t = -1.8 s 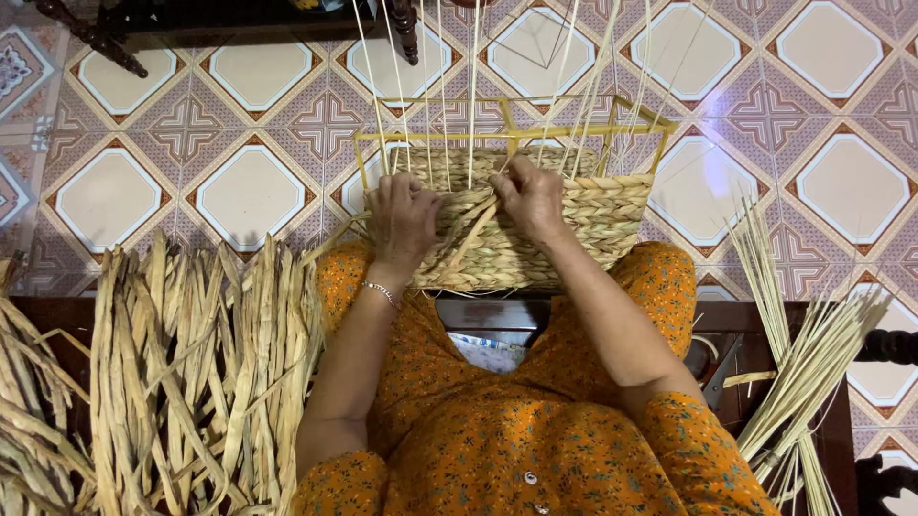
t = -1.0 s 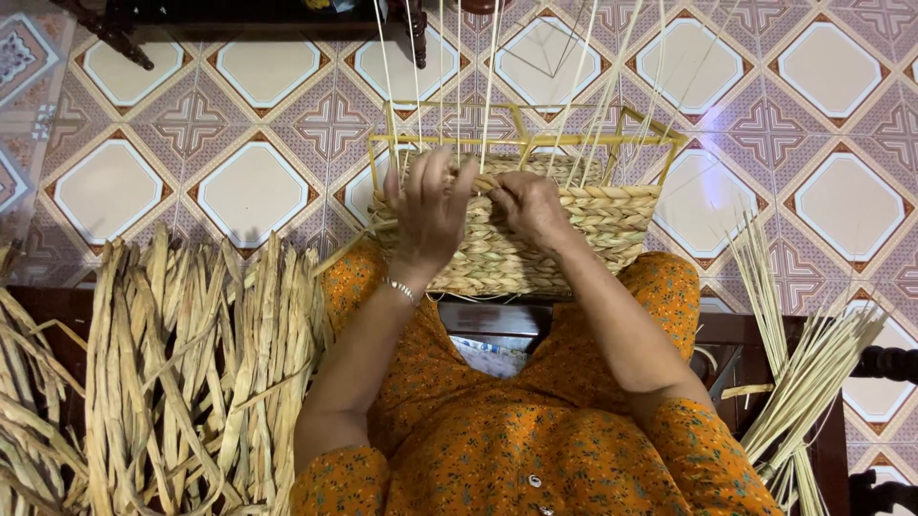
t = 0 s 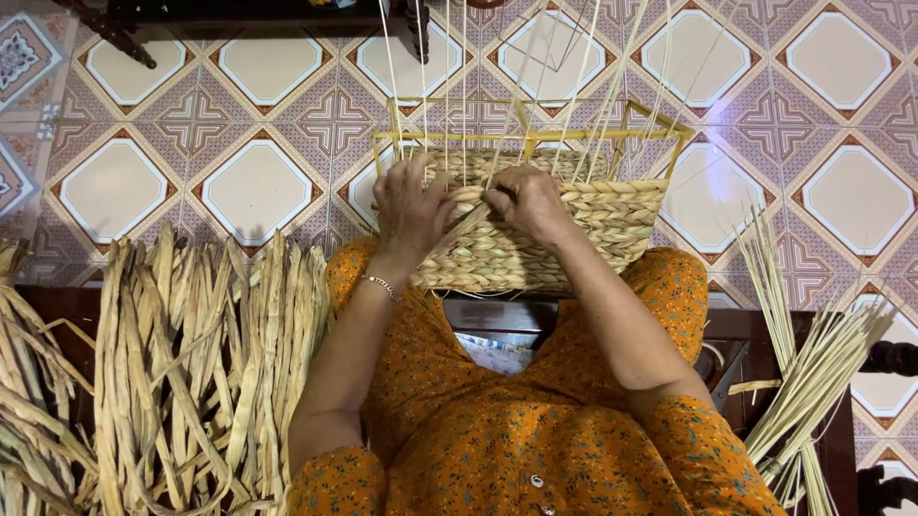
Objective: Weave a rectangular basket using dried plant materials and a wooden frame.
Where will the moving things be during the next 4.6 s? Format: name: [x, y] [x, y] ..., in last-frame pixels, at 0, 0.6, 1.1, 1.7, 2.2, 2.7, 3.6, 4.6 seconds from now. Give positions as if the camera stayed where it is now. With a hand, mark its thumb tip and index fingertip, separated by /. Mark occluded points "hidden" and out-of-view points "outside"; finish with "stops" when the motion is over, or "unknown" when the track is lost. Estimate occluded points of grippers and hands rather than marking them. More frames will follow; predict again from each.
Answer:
left hand: [458, 200]/[447, 182] [433, 200]/[424, 182] [425, 190]/[420, 194] [445, 165]/[448, 152] [436, 188]/[426, 163] [399, 213]/[391, 215] [451, 196]/[451, 195] [442, 198]/[436, 180]
right hand: [487, 193]/[494, 198] [488, 174]/[507, 165] [466, 209]/[465, 191] [485, 187]/[484, 186] [484, 191]/[472, 189] [494, 177]/[488, 183] [468, 198]/[464, 193] [466, 191]/[464, 200]

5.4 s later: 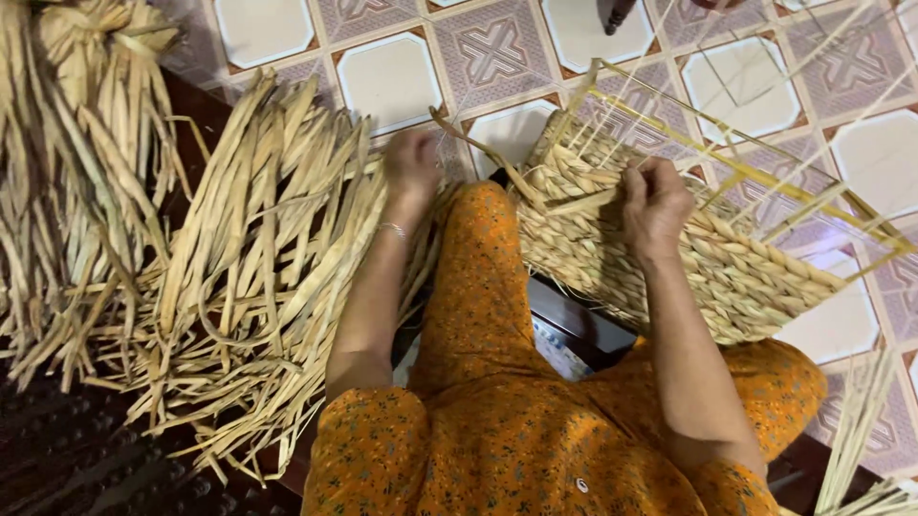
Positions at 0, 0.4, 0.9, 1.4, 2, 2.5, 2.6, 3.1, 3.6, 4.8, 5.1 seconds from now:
woven rectangular basket with yellow frame: [663, 236] [663, 230] [675, 226] [666, 218] [657, 229] [658, 234] [659, 232] [656, 236] stops
flat dried plant strand: hidden hidden [394, 167] [484, 160] [476, 159] [501, 160] [502, 140] [506, 75] [444, 188] [457, 128] [493, 81]
left hand: [436, 146]/[429, 138] [401, 162]/[389, 153] [475, 132]/[479, 127] [595, 179]/[594, 169] [573, 182]/[574, 161] [504, 172]/[478, 162] [527, 135]/[497, 123] [583, 147]/[594, 131] [555, 163]/[566, 172] [568, 161]/[567, 166] [548, 178]/[550, 172]
right hand: [633, 168]/[634, 171] [627, 171]/[631, 174] [626, 177]/[637, 175] [607, 190]/[614, 189] [606, 163]/[629, 146] [598, 181]/[595, 171] [585, 185]/[587, 173] [597, 179]/[597, 179] [593, 164]/[587, 173] [571, 177]/[573, 183] [577, 176]/[576, 180]

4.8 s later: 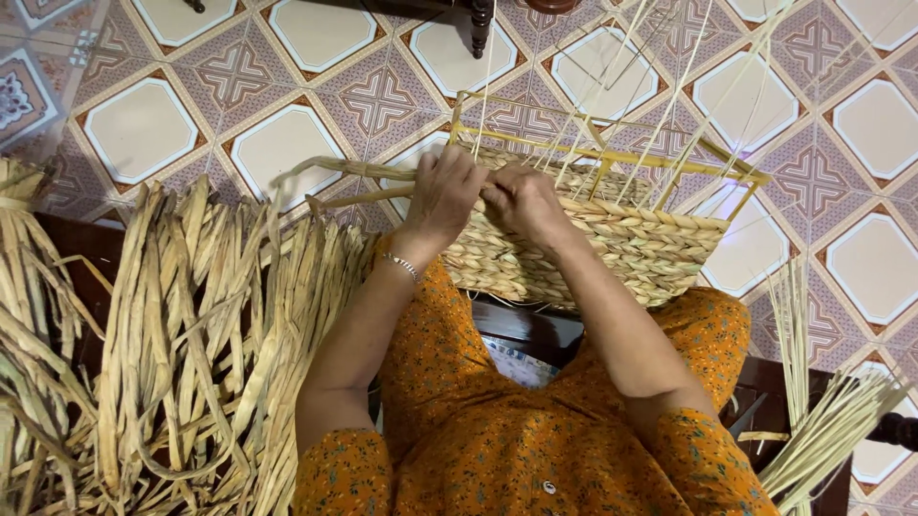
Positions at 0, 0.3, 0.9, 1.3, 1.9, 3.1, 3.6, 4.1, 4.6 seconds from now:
woven rectangular basket with yellow frame: [577, 225] [577, 225] [581, 228] [583, 227] [571, 225] [584, 227] [563, 236] [540, 209] [559, 185]
flat dried plant strand: [366, 169] [390, 118] [421, 172] [424, 221] [436, 190] [488, 76] [467, 135] [380, 160] [327, 136]
thick bundle of long thin sticks: [813, 439] [813, 439] [813, 439] [813, 439] [813, 439] [813, 439] [813, 439] [813, 439] [760, 437]
left hand: [476, 175]/[476, 179] [465, 194]/[465, 187] [441, 170]/[463, 178] [462, 159]/[445, 115] [433, 193]/[419, 182] [449, 161]/[460, 151] [395, 159]/[407, 148] [353, 148]/[352, 129] [286, 127]/[298, 137]
right hand: [484, 187]/[489, 193] [492, 186]/[494, 189] [488, 181]/[488, 177] [496, 180]/[490, 193] [484, 166]/[489, 171] [459, 176]/[462, 163] [448, 217]/[453, 187] [681, 282]/[681, 276] [762, 420]/[767, 429]

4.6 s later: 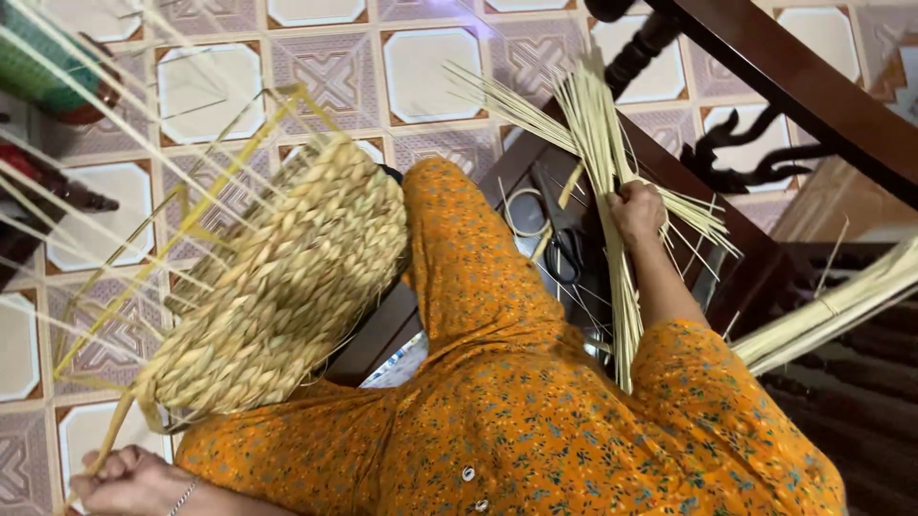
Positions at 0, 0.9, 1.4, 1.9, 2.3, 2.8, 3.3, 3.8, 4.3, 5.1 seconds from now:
flat dried plant strand: [112, 433] [122, 409] [119, 407] [114, 410] [120, 410] [121, 404] [122, 406] [125, 398] [122, 408] [138, 417]
thick bundle of long thin sticks: [610, 215] [606, 226] [602, 197] [603, 153] [570, 128] [554, 253] stops
slim tied bundle of thin sticks: [625, 165] [625, 165] [625, 165] [625, 165] [625, 165] [630, 170] [592, 189] [598, 182] [574, 229] [574, 229]
loose bundle of thin sticks: [574, 143] [574, 143] [574, 143] [574, 143] [574, 143] [574, 143] [574, 143] [574, 143] [610, 188] [510, 108]
left hand: [69, 475]/[88, 466] [73, 453]/[102, 442] [72, 446]/[98, 441] [65, 450]/[91, 447] [72, 447]/[87, 440] [68, 450]/[97, 442] [77, 447]/[105, 441] [78, 443]/[104, 437] [80, 445]/[101, 440] [82, 468]/[112, 451]
right hand: [608, 194]/[619, 194] [586, 197]/[592, 194] [582, 161]/[582, 164] [582, 82]/[591, 79] [540, 107]/[554, 96] [613, 179]/[622, 181] [600, 206]/[603, 202] [597, 182]/[591, 176] [618, 192]/[629, 182] [563, 164]/[557, 174]

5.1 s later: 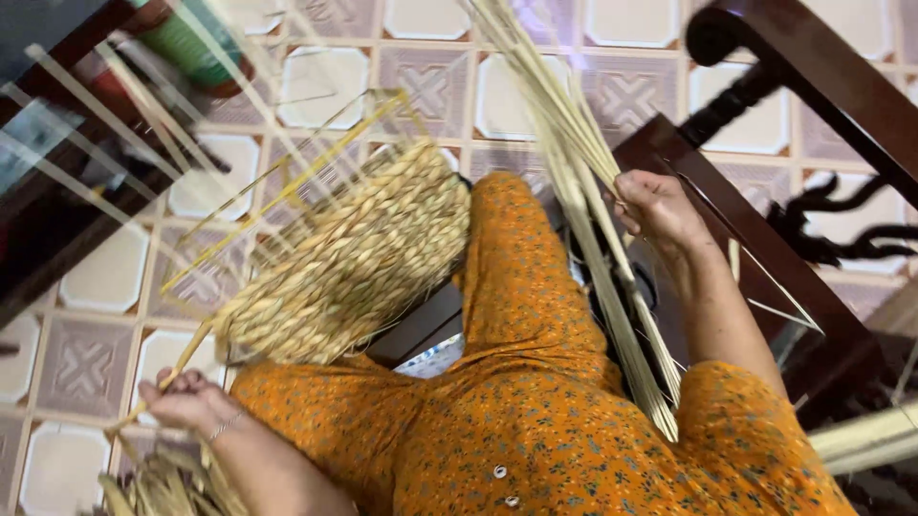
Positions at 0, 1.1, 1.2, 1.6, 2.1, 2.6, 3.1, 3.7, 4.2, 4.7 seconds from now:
flat dried plant strand: [186, 355] [45, 462] stops
loose bundle of thin sticks: [574, 122] [83, 386] [81, 388] [114, 356] [187, 281] [194, 289] [268, 218] [281, 224] [281, 230] [293, 228]
short thin pale stick: hidden hidden hidden [293, 268] [165, 385] [349, 300] [274, 292] [305, 283] [311, 255] [301, 256]
left hand: [132, 392]/[158, 382] [229, 322]/[243, 319] [237, 304]/[246, 299] [199, 285]/[209, 287] [14, 445]/[38, 429] [249, 252]/[254, 237] [108, 318]/[126, 313] [194, 284]/[205, 282] [262, 249]/[249, 227] [215, 254]/[222, 250]
right hand: [620, 180]/[612, 190] [430, 252]/[445, 260] [428, 254]/[444, 259] [429, 250]/[442, 255] [443, 208]/[452, 217] [439, 229]/[451, 237] [467, 193]/[470, 201] [468, 218]/[473, 227] [464, 232]/[467, 241] [469, 236]/[476, 243]

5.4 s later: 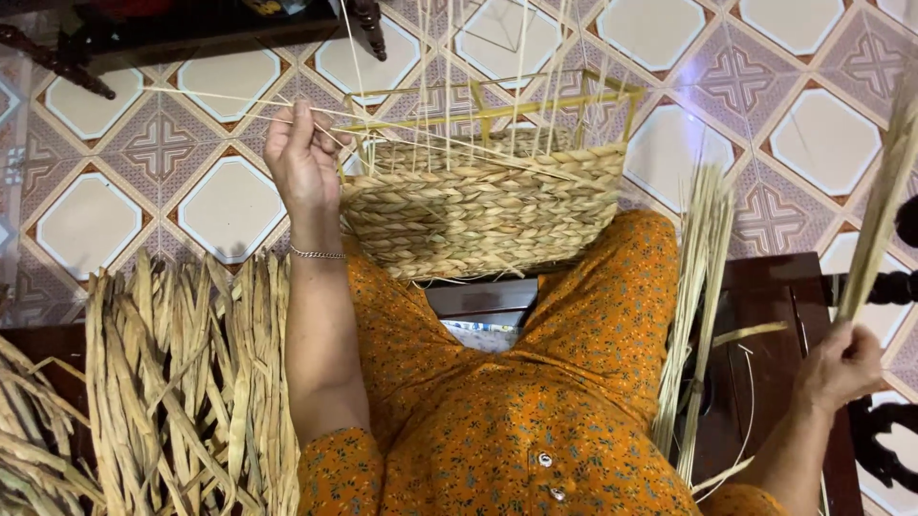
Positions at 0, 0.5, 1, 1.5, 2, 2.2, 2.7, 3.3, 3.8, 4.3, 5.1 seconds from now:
woven rectangular basket with yellow frame: [485, 198] [485, 198] [485, 198] [485, 198] [485, 198] [485, 198] [485, 198] [485, 198] [485, 198] [485, 198] [460, 222]
flat dried plant strand: [313, 189] [313, 189] [313, 189] [313, 189] [313, 189] [313, 189] [313, 189] [313, 189] [313, 189] [313, 189] [287, 174]
loose bundle of thin sticks: [878, 222] [771, 244] [757, 299] stops
short thin pale stick: [359, 155] [415, 211] [425, 201] [422, 170] [427, 161] [429, 153] [414, 170] [417, 254] [419, 262] [386, 255] [401, 263]
long thin pale stick: [380, 123] [379, 147] [394, 134] [363, 112] [395, 120] [398, 117] [384, 155] [841, 319] hidden hidden hidden
left hand: [300, 105]/[307, 112] [320, 108]/[327, 117] [340, 101]/[346, 100] [350, 102]/[352, 98] [402, 124]/[401, 109] [457, 169]/[458, 158] [432, 179]/[448, 179] [365, 219]/[365, 211] [365, 224]/[368, 227] [360, 222]/[336, 197] [356, 224]/[358, 216]
right hand: [839, 337]/[833, 330] [757, 258]/[753, 256] [523, 214]/[499, 206] [501, 244]/[499, 222] [507, 233]/[495, 227] [514, 231]/[505, 223] [527, 222]/[520, 222] [818, 351]/[805, 360] [810, 368]/[823, 380] [432, 215]/[419, 196] [326, 204]/[321, 190]

